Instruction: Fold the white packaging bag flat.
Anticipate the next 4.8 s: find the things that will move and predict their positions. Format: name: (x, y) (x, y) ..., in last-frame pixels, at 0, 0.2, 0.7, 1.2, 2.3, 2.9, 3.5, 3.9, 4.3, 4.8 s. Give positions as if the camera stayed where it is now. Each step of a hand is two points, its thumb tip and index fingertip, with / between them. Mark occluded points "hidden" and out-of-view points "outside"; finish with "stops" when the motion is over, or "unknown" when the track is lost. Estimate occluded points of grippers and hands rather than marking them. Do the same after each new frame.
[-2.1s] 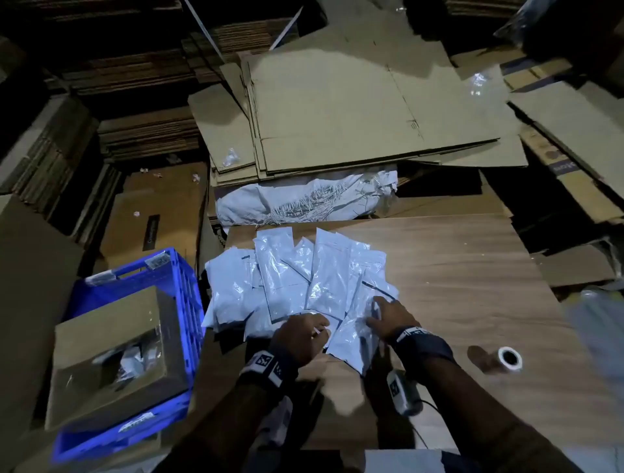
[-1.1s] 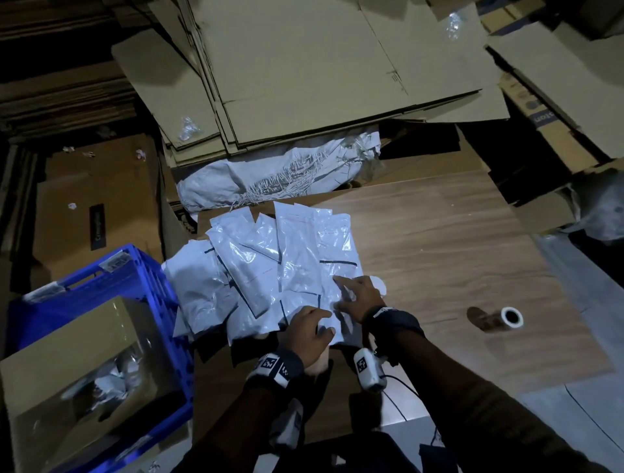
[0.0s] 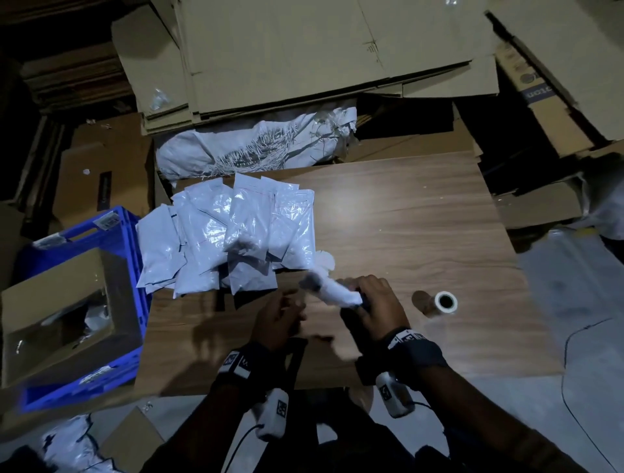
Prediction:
white packaging bag with dark stripe: (333, 291) (335, 307) (318, 320) (319, 320) (323, 321) (340, 313) (342, 317) (351, 320) (349, 307) (362, 294)
left hand: (302, 302)/(300, 296) (289, 298)/(291, 295) (286, 338)/(284, 315) (303, 315)/(306, 291) (302, 325)/(301, 296) (322, 342)/(327, 306) (326, 336)/(329, 311) (339, 320)/(355, 293) (344, 337)/(352, 306) (353, 335)/(361, 299)
right hand: (351, 310)/(348, 294) (342, 322)/(334, 311) (328, 353)/(319, 334) (321, 318)/(324, 291) (337, 322)/(346, 293) (349, 352)/(359, 338) (354, 350)/(353, 317) (371, 380)/(359, 359) (376, 370)/(362, 345) (379, 350)/(373, 323)

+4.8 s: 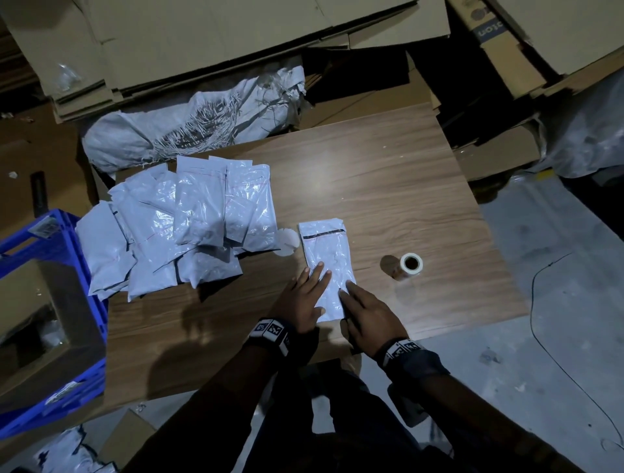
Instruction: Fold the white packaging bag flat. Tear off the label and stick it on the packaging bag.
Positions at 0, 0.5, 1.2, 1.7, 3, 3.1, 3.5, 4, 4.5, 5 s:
white packaging bag with dark stripe: (329, 267) (339, 281) stops
roll of orange and white labels: (408, 265) (409, 266) (400, 225) (398, 201) (407, 185) (409, 187) (399, 190) (404, 186) (422, 196) (405, 200)
left hand: (325, 310)/(329, 272) (343, 299)/(346, 279) (398, 241)/(390, 220) (398, 217)/(395, 209) (401, 193)/(403, 176) (393, 189)/(405, 178) (374, 187)/(388, 166) (378, 190)/(388, 186) (403, 200)/(395, 199) (406, 191)/(411, 174)
right hand: (350, 321)/(343, 295) (417, 289)/(416, 246) (419, 240)/(423, 203) (423, 201)/(422, 182) (441, 175)/(430, 166) (432, 182)/(423, 164) (433, 191)/(428, 174) (431, 215)/(456, 197) (454, 194)/(453, 183) (438, 205)/(439, 172)

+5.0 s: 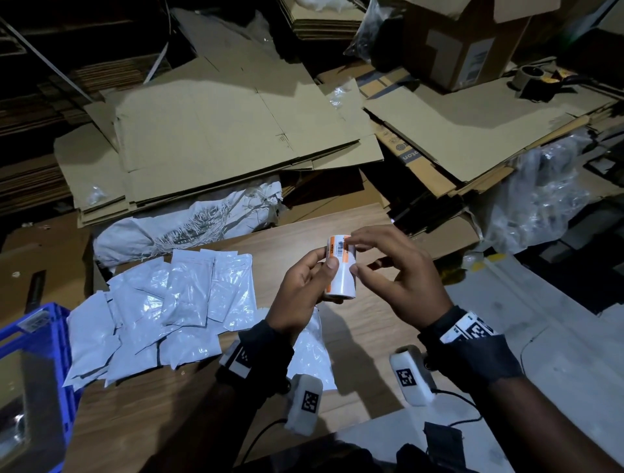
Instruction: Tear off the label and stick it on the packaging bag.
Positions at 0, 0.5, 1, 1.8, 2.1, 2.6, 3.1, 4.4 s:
roll of orange and white labels: (340, 266) (337, 282) (339, 284) (341, 283) (344, 278) (347, 273) (350, 275) (379, 295)
left hand: (334, 257)/(342, 248) (340, 275)/(340, 247) (341, 277)/(356, 254) (347, 282)/(353, 251) (346, 276)/(348, 247) (353, 275)/(355, 242) (358, 285)/(351, 240) (382, 315)/(382, 293)
right hand: (357, 266)/(352, 244) (356, 270)/(354, 263) (353, 271)/(356, 273) (361, 269)/(361, 266) (362, 268)/(361, 266) (364, 263)/(371, 266) (371, 266)/(374, 267) (449, 278)/(446, 282)

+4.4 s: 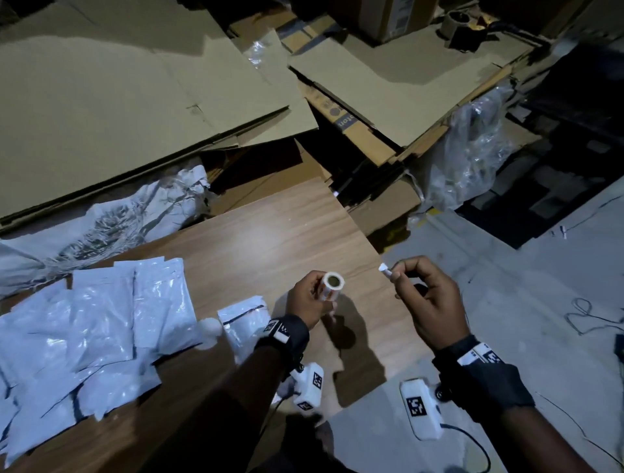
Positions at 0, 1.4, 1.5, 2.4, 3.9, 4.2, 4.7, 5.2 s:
white packaging bag with dark stripe: (248, 332) (248, 332) (248, 332) (248, 332) (248, 332) (193, 376) (202, 372) (211, 369)
roll of orange and white labels: (330, 287) hidden hidden hidden (344, 287) stops
small orange and white barcode label: (385, 270) (292, 286) (282, 292) (274, 306) (254, 388) stops
left hand: (334, 308)/(332, 285) (294, 279)/(293, 271) (287, 281)/(286, 273) (275, 297)/(268, 297) (262, 388)/(257, 391) (263, 385)/(247, 398) (260, 380)/(242, 398) (257, 389)/(243, 398)
right hand: (398, 271)/(395, 276) (311, 289)/(306, 291) (303, 295)/(298, 296) (285, 298)/(290, 298) (275, 381)/(274, 383) (272, 381)/(278, 375) (268, 381)/(284, 371) (269, 382)/(286, 370)

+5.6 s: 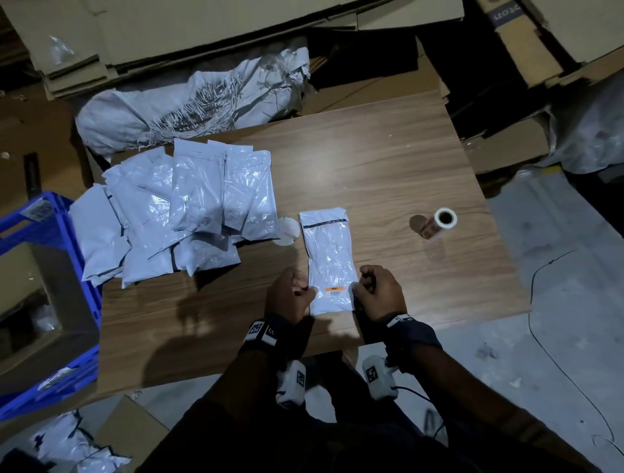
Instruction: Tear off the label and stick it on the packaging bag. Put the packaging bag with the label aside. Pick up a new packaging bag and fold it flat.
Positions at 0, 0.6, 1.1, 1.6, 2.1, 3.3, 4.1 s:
white packaging bag with dark stripe: (329, 259) (333, 217) (357, 157) (429, 112) (431, 123) stops
small orange and white barcode label: (334, 292) (344, 246) (363, 178) (443, 127) (441, 143) stops
left hand: (316, 292)/(305, 286) (327, 242)/(315, 237) (342, 173)/(332, 167) (423, 136)/(417, 120) (432, 152)/(425, 135) (268, 213)/(267, 204) (191, 218)/(194, 205)
right hand: (354, 286)/(360, 276) (357, 245)/(365, 224) (381, 178)/(384, 161) (456, 129)/(454, 115) (452, 150)/(446, 130) (293, 204)/(302, 209) (208, 206)/(207, 193)

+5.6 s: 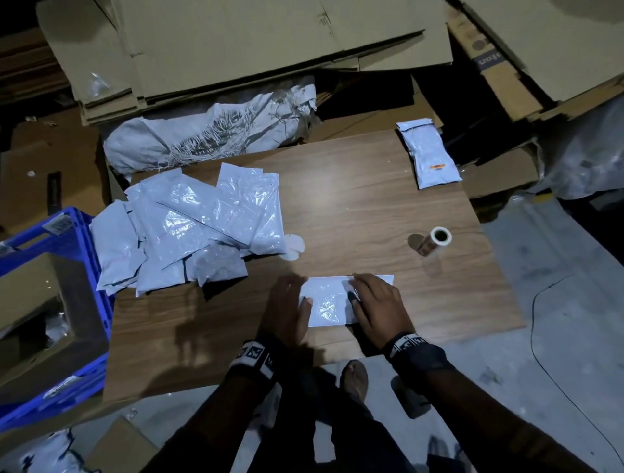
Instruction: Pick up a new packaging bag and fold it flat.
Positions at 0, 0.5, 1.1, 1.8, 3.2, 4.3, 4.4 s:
plain white packaging bag: (341, 299) (343, 300) (341, 300) (361, 248) (349, 267) stops
left hand: (306, 297)/(306, 281) (326, 297)/(323, 271) (324, 299)/(322, 272) (329, 294)/(334, 272) (341, 275)/(356, 248) (392, 258)/(381, 231) (401, 250)/(384, 222)
right hand: (357, 302)/(351, 282) (334, 295)/(337, 270) (344, 297)/(354, 269) (378, 311)/(375, 286) (375, 323)/(362, 294) (439, 248)/(442, 227) (440, 248)/(443, 226)

